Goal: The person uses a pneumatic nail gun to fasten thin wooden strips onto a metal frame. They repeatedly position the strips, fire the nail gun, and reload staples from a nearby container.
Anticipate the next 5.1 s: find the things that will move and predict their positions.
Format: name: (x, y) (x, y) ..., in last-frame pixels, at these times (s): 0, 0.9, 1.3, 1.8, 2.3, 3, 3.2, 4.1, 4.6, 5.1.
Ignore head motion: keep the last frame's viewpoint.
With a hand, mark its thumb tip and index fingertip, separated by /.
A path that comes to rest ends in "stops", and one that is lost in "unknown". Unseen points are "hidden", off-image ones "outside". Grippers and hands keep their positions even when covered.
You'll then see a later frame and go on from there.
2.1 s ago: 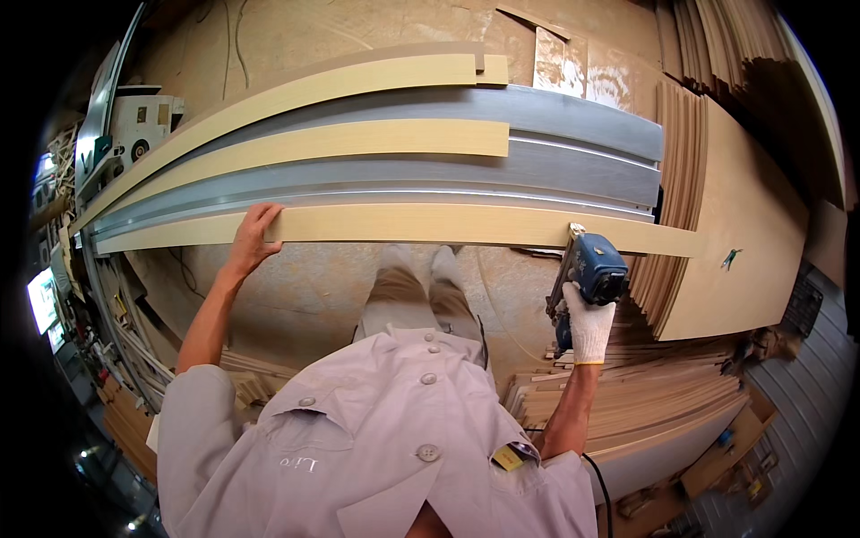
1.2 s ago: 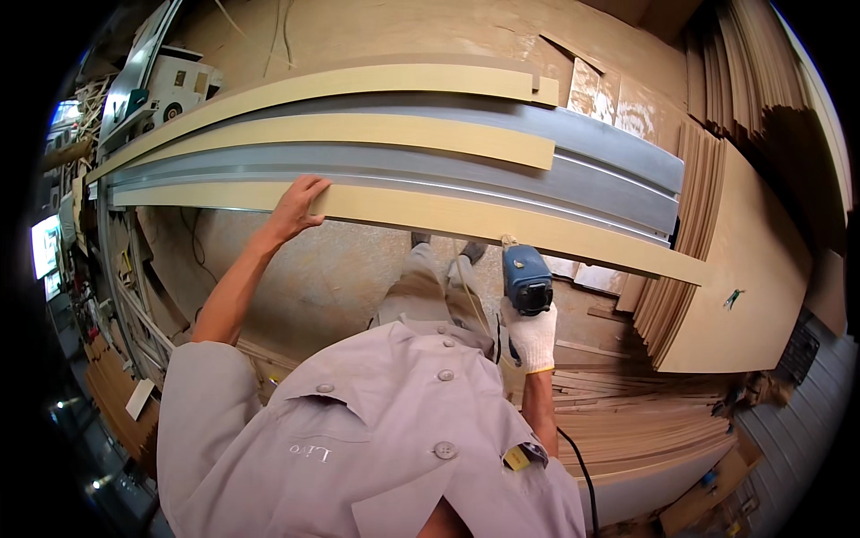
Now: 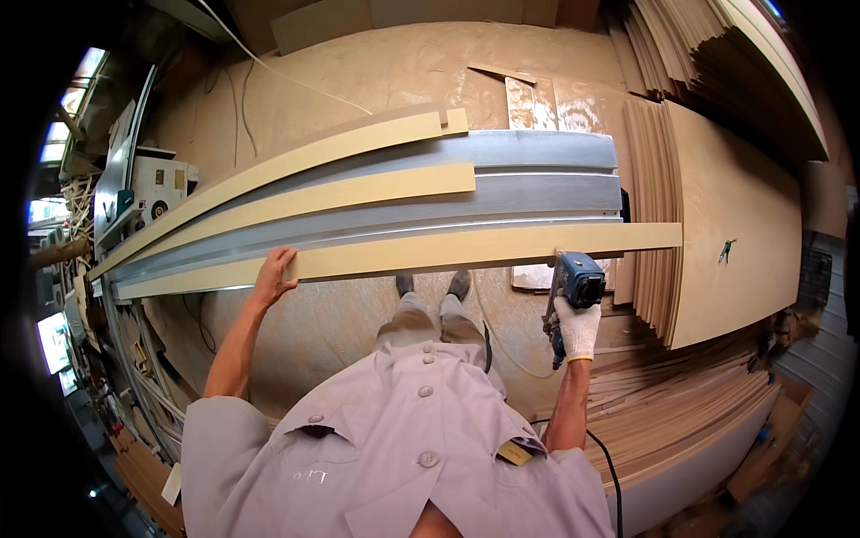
blue pneumatic nail gun: (578, 281) (411, 293) (361, 301) (367, 305) (328, 296) (376, 287) (389, 285) (222, 296) (153, 335) (123, 311)
right hand: (560, 297)/(561, 300) (390, 312)/(396, 311) (341, 321)/(357, 304) (344, 334)/(365, 317) (319, 319)/(325, 308) (361, 307)/(367, 307) (371, 309)/(377, 309) (213, 287)/(218, 292) (148, 342)/(152, 337) (118, 320)/(121, 321)

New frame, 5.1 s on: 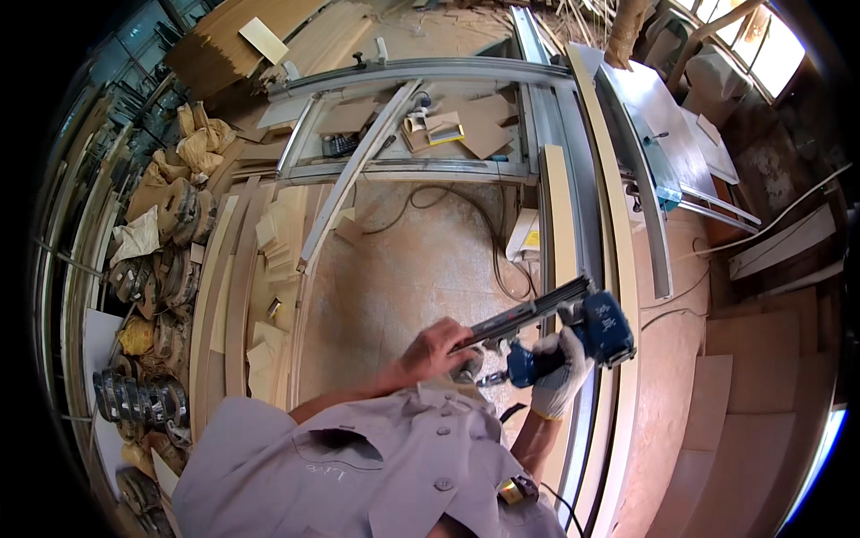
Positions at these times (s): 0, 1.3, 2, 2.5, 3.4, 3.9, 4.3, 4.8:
blue pneumatic nail gun: (575, 336) (562, 208) (532, 187) (535, 208) (564, 298) (573, 315) (563, 307) (559, 306)
gray strip of nails: hidden hidden (485, 160) (524, 187) (548, 267) hidden hidden hidden
left hand: (472, 356)/(468, 340) (447, 152)/(446, 150) (500, 151)/(500, 156) (528, 187)/(532, 182) (549, 271)/(552, 267) (548, 274)/(573, 267) (537, 272)/(565, 259) (527, 279)/(560, 264)
right hand: (568, 335)/(563, 338) (563, 208)/(560, 205) (526, 182)/(523, 186) (519, 198)/(526, 201) (549, 284)/(552, 281) (557, 314)/(570, 294) (553, 307)/(566, 288) (547, 301)/(553, 286)

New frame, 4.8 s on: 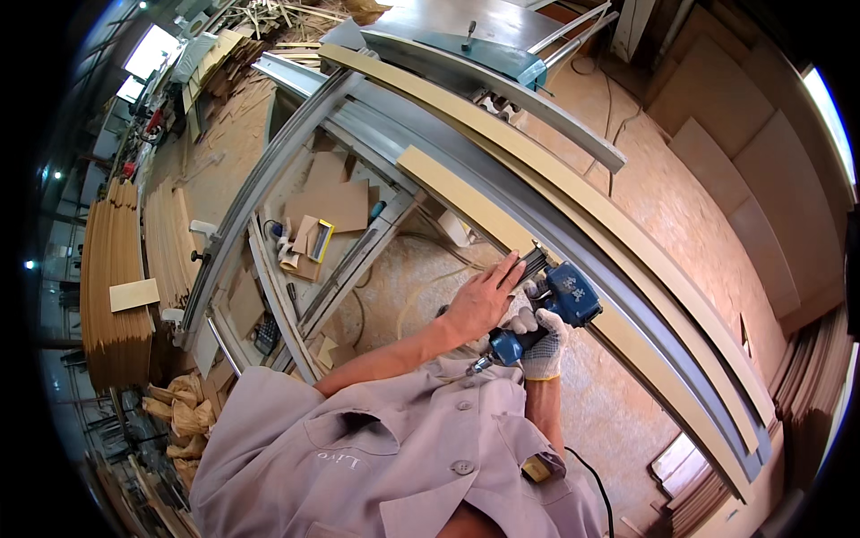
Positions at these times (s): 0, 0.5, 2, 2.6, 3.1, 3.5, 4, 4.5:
blue pneumatic nail gun: (556, 299) (582, 321) (681, 465) (707, 469) (709, 465) (706, 464) (714, 471) (723, 478)
left hand: (509, 302)/(521, 264) (439, 301)/(436, 277) (659, 409)/(660, 400) (660, 411)/(679, 392) (678, 437)/(699, 417) stops
right hand: (545, 311)/(536, 287) (588, 322)/(576, 299) (677, 469)/(671, 472) (694, 477)/(695, 471) (697, 474)/(696, 475) (696, 474)/(695, 473) (705, 480)/(704, 480) (714, 487)/(712, 487)

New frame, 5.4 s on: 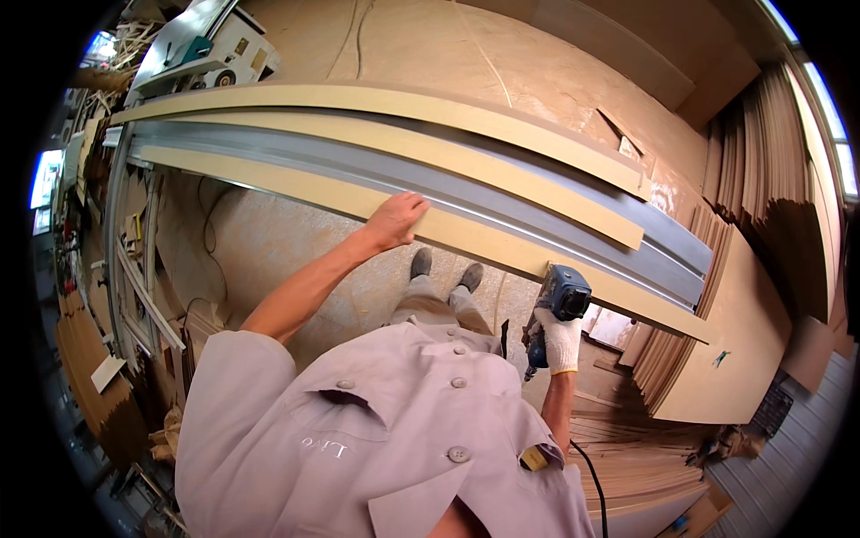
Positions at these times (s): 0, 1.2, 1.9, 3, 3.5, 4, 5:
blue pneumatic nail gun: (564, 295) (551, 306) (592, 327) (605, 330) (585, 324) (540, 299) (400, 253)
left hand: (407, 234)/(427, 204) (400, 232)/(420, 206) (421, 242)/(434, 212) (429, 246)/(447, 214) (403, 236)/(417, 207) (315, 207)/(329, 177) (276, 203)/(287, 172)
right hand: (539, 310)/(541, 306) (532, 326)/(532, 327) (572, 343)/(576, 337) (583, 342)/(585, 340) (563, 337)/(566, 332) (514, 311)/(516, 308) (374, 272)/(382, 266)

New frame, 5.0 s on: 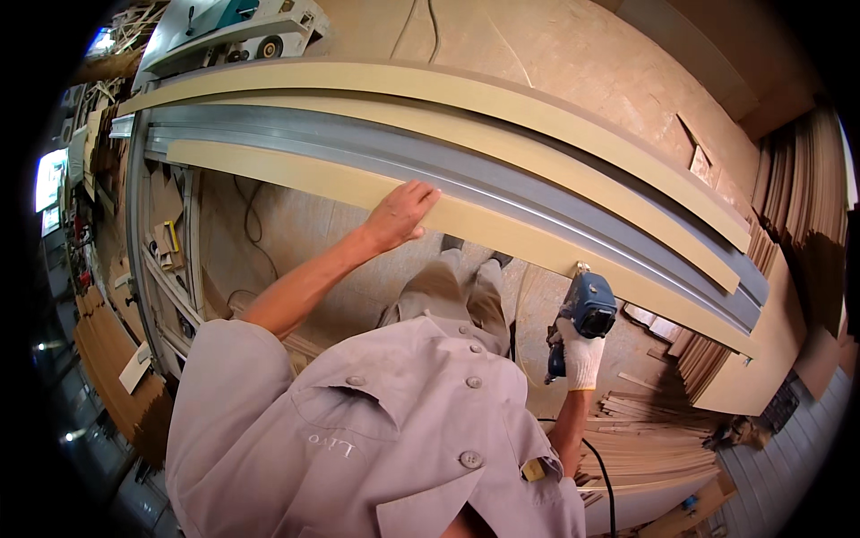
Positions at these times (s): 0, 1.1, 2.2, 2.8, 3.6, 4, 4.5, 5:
blue pneumatic nail gun: (589, 305) (560, 288) (620, 310) (650, 319) (548, 286) (572, 297) (599, 309) (630, 324)
left hand: (417, 228)/(438, 193) (419, 231)/(438, 197) (403, 222)/(422, 191) (404, 219)/(424, 188) (424, 221)/(440, 191) (416, 218)/(434, 188) (407, 214)/(427, 184) (401, 213)/(421, 183)
right hand: (563, 323)/(567, 315) (537, 306)/(541, 308) (598, 322)/(599, 326) (627, 327)/(627, 324) (526, 307)/(528, 304) (549, 315)/(551, 314) (577, 325)/(579, 324) (606, 335)/(607, 334)

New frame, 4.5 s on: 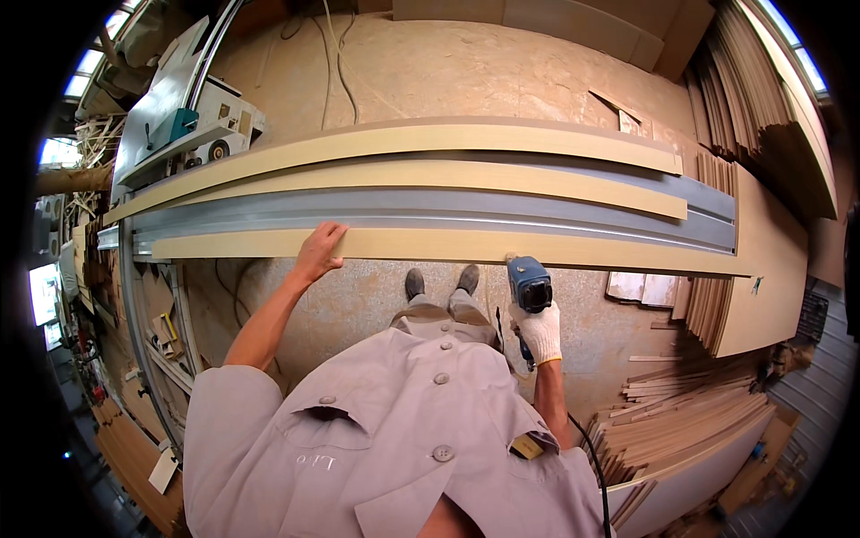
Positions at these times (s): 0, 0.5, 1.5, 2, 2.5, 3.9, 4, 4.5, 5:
blue pneumatic nail gun: (529, 285) (572, 289) (416, 286) (339, 278) (342, 277) (432, 273) (436, 271) (352, 277) (346, 278)
left hand: (338, 258)/(346, 228) (334, 259)/(342, 229) (287, 266)/(290, 236) (273, 266)/(276, 237) (274, 267)/(277, 238) (264, 263)/(267, 235) (265, 261)/(268, 234) (277, 260)/(278, 231) (279, 259)/(280, 231)
right hand: (512, 306)/(516, 306) (551, 308)/(553, 308) (394, 306)/(398, 301) (319, 301)/(329, 295) (325, 296)/(334, 292) (412, 292)/(418, 296) (415, 291)/(419, 293) (340, 299)/(345, 298) (333, 300)/(339, 297)

